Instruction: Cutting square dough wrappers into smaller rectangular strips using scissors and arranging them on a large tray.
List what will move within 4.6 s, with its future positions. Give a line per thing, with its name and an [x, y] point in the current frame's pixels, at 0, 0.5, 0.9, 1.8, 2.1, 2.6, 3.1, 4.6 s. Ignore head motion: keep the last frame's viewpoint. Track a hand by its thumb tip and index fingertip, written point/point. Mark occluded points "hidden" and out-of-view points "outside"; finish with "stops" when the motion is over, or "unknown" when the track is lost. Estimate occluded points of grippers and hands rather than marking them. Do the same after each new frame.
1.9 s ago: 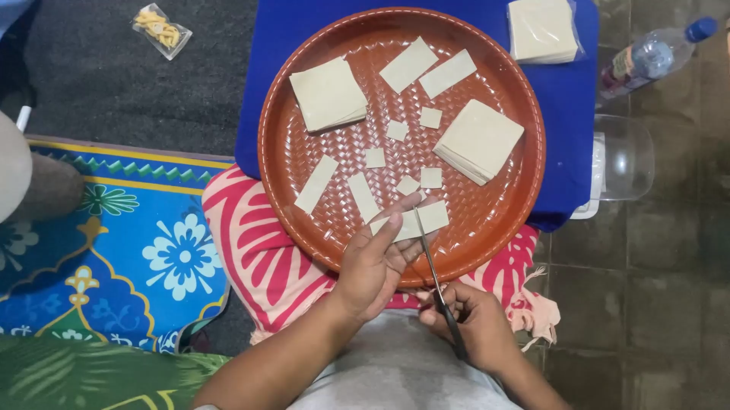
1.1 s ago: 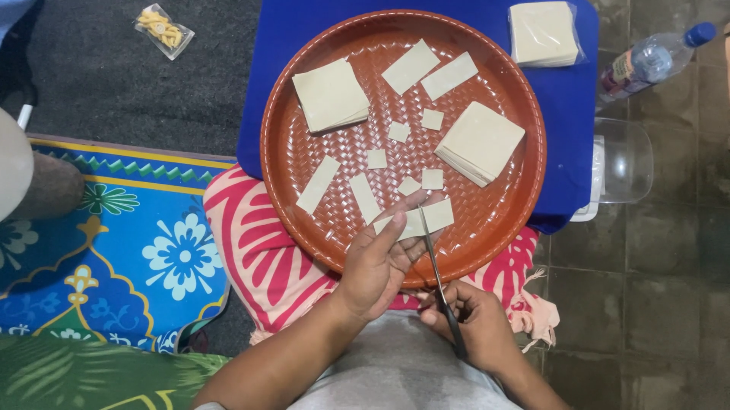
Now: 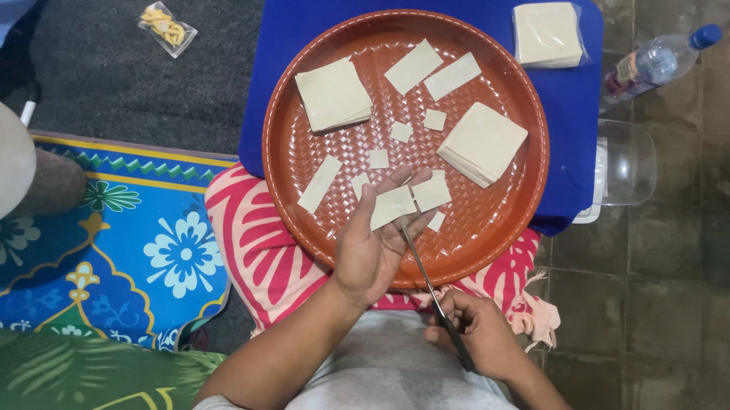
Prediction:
pale dough strip: [409, 199] [427, 214] [433, 220] [433, 221] [432, 221] [412, 214] [354, 172] hidden
left hand: [366, 185]/[408, 166] [389, 198]/[426, 176] [395, 203]/[433, 181] [392, 207]/[429, 180] [390, 204]/[429, 181] [346, 196]/[410, 173] [326, 153]/[360, 144] [319, 187]/[308, 171]

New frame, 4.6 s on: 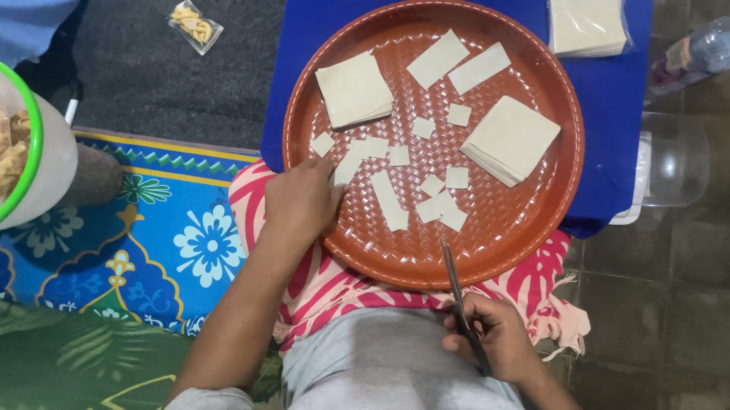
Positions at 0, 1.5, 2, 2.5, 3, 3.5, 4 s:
black-handled scissors: [460, 305] [474, 307] [530, 298] [523, 297] [509, 295] [435, 291] [445, 285]
pale dough strip: [347, 169] [373, 197] [368, 187] [367, 198] [382, 177] [408, 179] [435, 214]
left hand: [336, 186]/[326, 170] [364, 214]/[355, 188] [354, 201]/[357, 171] [356, 204]/[353, 191] [374, 167]/[367, 156] [376, 176]/[390, 150] [404, 199]/[415, 164]
right hand: [440, 348]/[460, 332] [448, 338]/[462, 325] [495, 310]/[497, 303] [487, 314]/[489, 306] [470, 318]/[476, 309] [416, 329]/[428, 318] [422, 316]/[430, 309]

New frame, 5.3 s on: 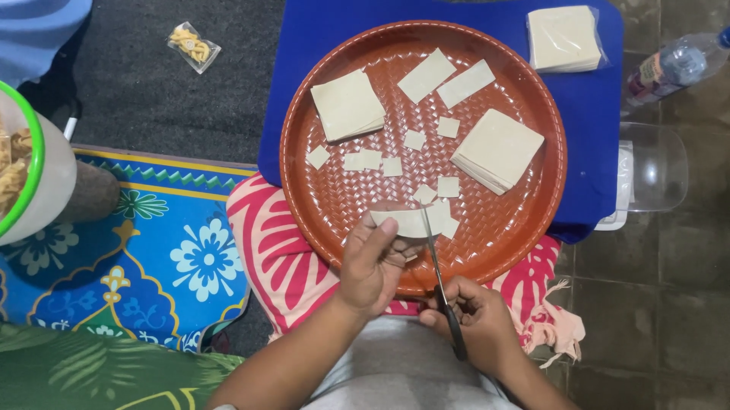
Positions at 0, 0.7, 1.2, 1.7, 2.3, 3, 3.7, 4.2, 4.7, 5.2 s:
black-handled scissors: [441, 288] [443, 293] [441, 291] [441, 291] [440, 298] [443, 299] [437, 291] [455, 303] [477, 289] [481, 287]
left hand: [392, 225]/[401, 207] [401, 225]/[419, 208] [396, 224]/[416, 206] [375, 210]/[409, 187] [381, 208]/[419, 185] [390, 210]/[427, 183] [369, 210]/[428, 186] [367, 198]/[358, 165] [388, 232]/[386, 193] [388, 233]/[397, 203]
right hand: [422, 320]/[437, 311] [422, 324]/[437, 318] [422, 323]/[438, 319] [428, 328]/[445, 322] [426, 338]/[441, 329] [430, 342]/[445, 329] [421, 326]/[437, 324] [443, 338]/[452, 333] [453, 324]/[464, 315] [457, 319]/[465, 312]

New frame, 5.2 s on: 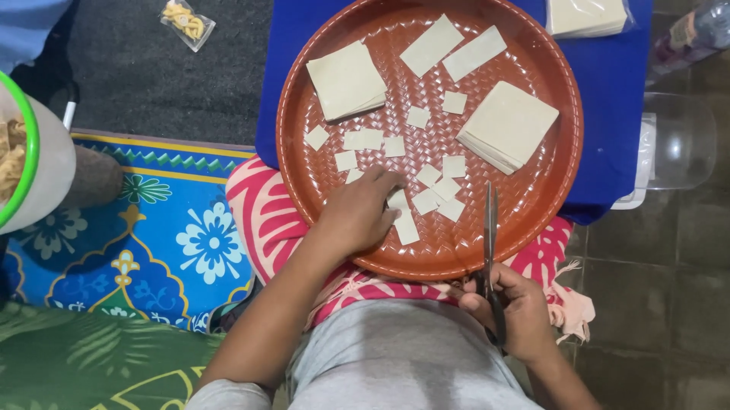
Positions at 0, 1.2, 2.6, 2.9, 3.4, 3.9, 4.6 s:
black-handled scissors: [488, 269] [429, 274] [454, 260] [463, 252] [457, 265] [445, 287] [443, 291]
pale dough strip: [403, 216] [407, 168] [434, 194] [440, 193] [424, 199] [400, 218] [396, 230]
left hand: [391, 213]/[400, 182] [369, 160]/[390, 122] [403, 195]/[432, 151] [434, 199]/[439, 224] [430, 204]/[443, 198] [404, 225]/[413, 218] [406, 237]/[406, 234]
right hand: [463, 301]/[471, 294] [414, 314]/[431, 306] [433, 292]/[439, 285] [442, 286]/[452, 283] [438, 295]/[450, 291] [428, 317]/[445, 310] [430, 326]/[448, 315]

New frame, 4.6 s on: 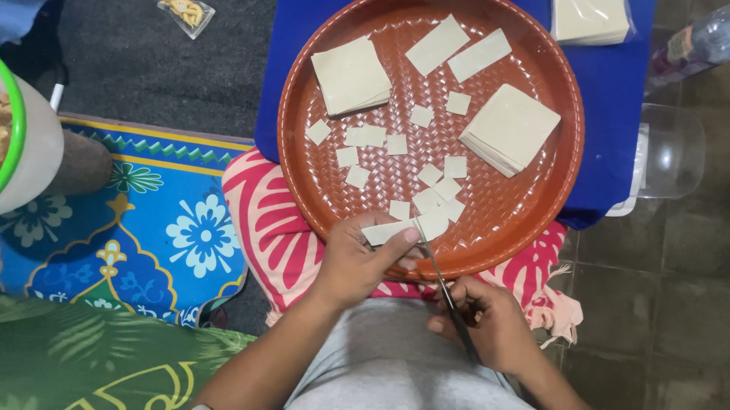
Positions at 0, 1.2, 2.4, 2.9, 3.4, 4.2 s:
black-handled scissors: [445, 293] [442, 289] [442, 284] [439, 293] [433, 293] [496, 281]
pale dough strip: [405, 230] [404, 225] [414, 222] [411, 209] [426, 213] hidden
left hand: [412, 237]/[412, 234] [395, 227]/[407, 216] [380, 210]/[417, 191] [369, 201]/[406, 182] [385, 205]/[423, 183] [384, 217]/[380, 187]
right hand: [431, 327]/[449, 317] [425, 321]/[446, 318] [426, 323]/[444, 312] [425, 334]/[442, 318] [420, 329]/[436, 318] [483, 319]/[496, 309]

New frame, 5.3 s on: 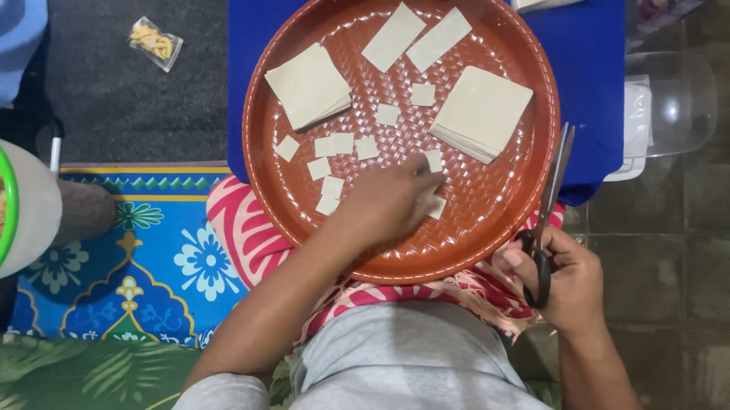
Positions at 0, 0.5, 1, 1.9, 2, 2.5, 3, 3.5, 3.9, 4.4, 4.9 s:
black-handled scissors: [543, 225] [544, 221] [543, 224] [567, 220] [566, 219] [560, 219] [562, 220] [558, 221] [551, 224] [544, 226] [538, 223]
small dough square: [433, 161] [433, 157] [392, 162] hidden hidden hidden hidden hidden [419, 69] [454, 183] [463, 183]
left hand: [433, 202]/[435, 189] [425, 172]/[423, 151] [398, 164]/[390, 162] [410, 52]/[409, 61] [411, 54]/[408, 63] [410, 59]/[406, 68] [384, 35]/[378, 28] [420, 67]/[409, 54] [406, 72]/[402, 75] [443, 182]/[449, 177] [362, 92]/[362, 76]
right hand: [509, 257]/[515, 252] [510, 252]/[511, 248] [509, 252]/[511, 247] [526, 247]/[532, 240] [526, 246]/[532, 238] [523, 247]/[526, 241] [525, 246]/[528, 242] [522, 248]/[524, 242] [516, 251]/[517, 243] [509, 252]/[511, 245] [502, 252]/[506, 241]

